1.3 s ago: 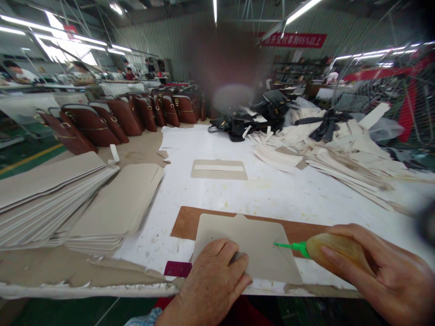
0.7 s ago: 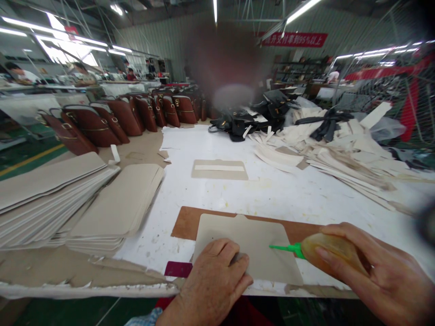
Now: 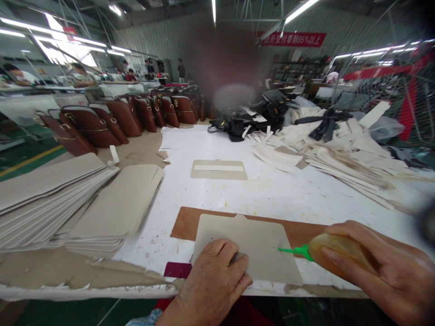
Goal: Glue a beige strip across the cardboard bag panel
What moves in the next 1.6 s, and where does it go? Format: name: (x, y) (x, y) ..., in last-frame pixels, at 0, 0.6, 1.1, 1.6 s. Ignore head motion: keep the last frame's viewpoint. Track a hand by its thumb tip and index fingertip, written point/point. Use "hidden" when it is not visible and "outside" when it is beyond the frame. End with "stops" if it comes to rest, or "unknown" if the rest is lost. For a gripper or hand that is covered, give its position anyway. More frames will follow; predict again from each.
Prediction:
amber glue bottle with green nozzle: (336, 253) (331, 247) (327, 244) (272, 241)
left hand: (251, 277)/(249, 265) (250, 279)/(248, 267) (254, 284)/(249, 266) (199, 265)/(207, 262)
right hand: (318, 245)/(323, 246) (313, 243)/(318, 239) (322, 240)/(324, 231) (265, 240)/(269, 229)

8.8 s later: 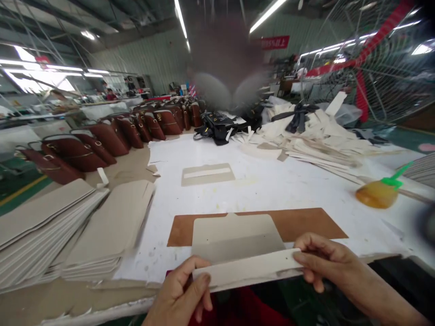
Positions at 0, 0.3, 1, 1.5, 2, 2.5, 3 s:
beige strip with two holes: (247, 270) (237, 242) (236, 238) stops
left hand: (214, 269)/(209, 284) (199, 239)/(194, 254) (199, 235)/(194, 251) stops
right hand: (294, 250)/(297, 261) (275, 234)/(281, 246) (272, 232)/(280, 235) stops

